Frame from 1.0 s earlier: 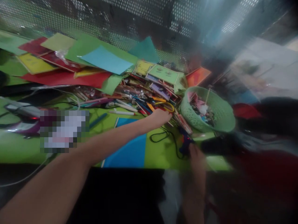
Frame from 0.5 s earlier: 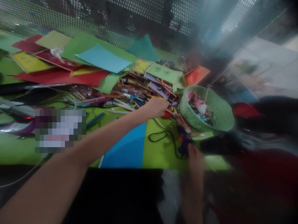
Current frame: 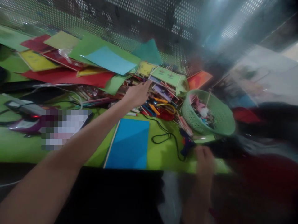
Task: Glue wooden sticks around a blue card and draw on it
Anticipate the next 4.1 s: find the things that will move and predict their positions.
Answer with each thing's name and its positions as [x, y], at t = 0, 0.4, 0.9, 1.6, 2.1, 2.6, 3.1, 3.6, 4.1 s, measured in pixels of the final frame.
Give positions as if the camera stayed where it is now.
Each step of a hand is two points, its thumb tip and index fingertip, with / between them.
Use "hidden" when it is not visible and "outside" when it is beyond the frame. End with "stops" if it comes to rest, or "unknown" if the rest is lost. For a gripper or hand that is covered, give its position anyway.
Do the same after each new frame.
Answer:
short wooden stick: hidden [151, 119] [132, 115] [131, 120] [131, 120] [131, 120] [132, 120] stops
left hand: [148, 93]/[151, 82] [143, 119]/[152, 104] [116, 117]/[121, 111] [115, 129]/[122, 126] [116, 129]/[122, 126] [117, 129]/[122, 126] [117, 130]/[122, 125] [118, 128]/[124, 123] [118, 125]/[122, 119]
right hand: [197, 144]/[195, 150] [155, 122]/[149, 120] [147, 117]/[145, 118] [143, 121]/[140, 122] [142, 121]/[139, 122] [143, 121]/[140, 122] [146, 120]/[142, 121] [152, 123]/[150, 122] [148, 127]/[147, 122]

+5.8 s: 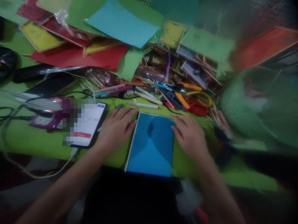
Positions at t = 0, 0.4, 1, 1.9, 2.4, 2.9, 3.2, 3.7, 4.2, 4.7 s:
short wooden stick: [155, 115] [155, 115] [154, 115] [148, 114] [148, 114] [156, 115] stops
left hand: [135, 119]/[138, 108] [138, 122]/[141, 113] [139, 120]/[141, 113] [137, 127]/[140, 121] [137, 128]/[139, 123] [137, 126]/[141, 115] stops
right hand: [173, 126]/[169, 116] [168, 127]/[164, 117] [164, 128]/[163, 117] [145, 124]/[142, 114] [144, 124]/[142, 114] [177, 121]/[174, 113] [175, 124]/[172, 117] [172, 126]/[170, 118] stops

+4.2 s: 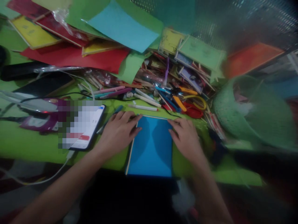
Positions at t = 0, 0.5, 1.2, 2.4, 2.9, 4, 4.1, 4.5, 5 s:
right hand: [170, 129]/[167, 120] [169, 129]/[167, 118] [168, 129]/[167, 119] [174, 126]/[171, 118] [172, 127]/[169, 118] [168, 130]/[166, 119] [168, 130]/[166, 119] [178, 124]/[174, 114] [179, 124]/[176, 115]

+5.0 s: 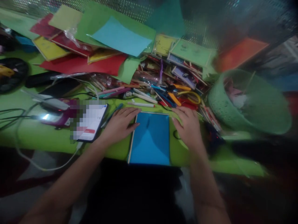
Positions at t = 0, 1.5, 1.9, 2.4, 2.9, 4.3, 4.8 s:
blue card: [151, 138] [149, 137] [150, 132] [147, 131] [144, 130] stops
short wooden stick: [154, 113] [133, 117] [130, 119] [127, 121] [127, 123] stops
short wooden stick: hidden hidden hidden hidden hidden [174, 91] [173, 76]
left hand: [138, 123]/[141, 110] [124, 127]/[127, 118] [126, 135]/[130, 127] [125, 133]/[131, 125] [123, 120]/[126, 109] [125, 125]/[131, 117] [125, 126]/[132, 119]
right hand: [174, 117]/[171, 109] [174, 117]/[171, 118] [176, 115]/[174, 117] [176, 113]/[173, 112] [169, 104]/[169, 106] [169, 95]/[168, 96] [174, 72]/[176, 74]

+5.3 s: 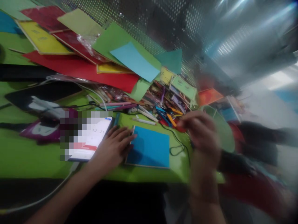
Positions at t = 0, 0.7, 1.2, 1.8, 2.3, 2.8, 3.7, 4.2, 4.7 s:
long wooden chopstick: hidden hidden [172, 129] [187, 152] [159, 160] [163, 120] [160, 125] [153, 131] [152, 131]
red chopstick wrapper: hidden hidden [156, 125] [160, 156] [148, 163] [107, 177] hidden hidden hidden
left hand: [132, 143]/[137, 136] [132, 144]/[138, 136] [139, 141]/[143, 122] [160, 158]/[156, 159] [135, 165]/[138, 165] [93, 193]/[95, 198] [134, 156]/[139, 144] [134, 143]/[137, 132] [134, 144]/[138, 133]
right hand: [180, 115]/[174, 116] [151, 106]/[149, 105] [175, 131]/[176, 129] [162, 154]/[164, 158] [169, 154]/[164, 156] [186, 118]/[184, 129] [174, 126]/[172, 128] [169, 133]/[168, 135] [163, 136]/[163, 134]

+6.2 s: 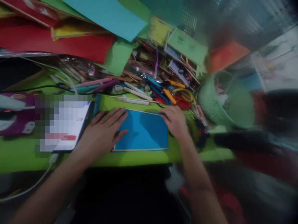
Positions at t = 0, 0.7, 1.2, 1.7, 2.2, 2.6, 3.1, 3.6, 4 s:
long wooden chopstick: [145, 113] [148, 112] [150, 112] [149, 112] [148, 110] [148, 109] [150, 113] [129, 111] [123, 111]
left hand: [125, 129]/[130, 112] [125, 129]/[128, 112] [126, 129]/[129, 114] [126, 130]/[129, 114] [126, 130]/[130, 114] [126, 129]/[128, 113] [144, 126]/[150, 110] [154, 106]/[155, 106] [149, 103]/[150, 104]
right hand: [163, 114]/[158, 113] [170, 115]/[167, 116] [169, 115]/[167, 116] [168, 115]/[166, 115] [167, 114]/[166, 116] [168, 114]/[167, 116] [170, 116]/[170, 115] [171, 92]/[173, 82] [166, 92]/[168, 78]

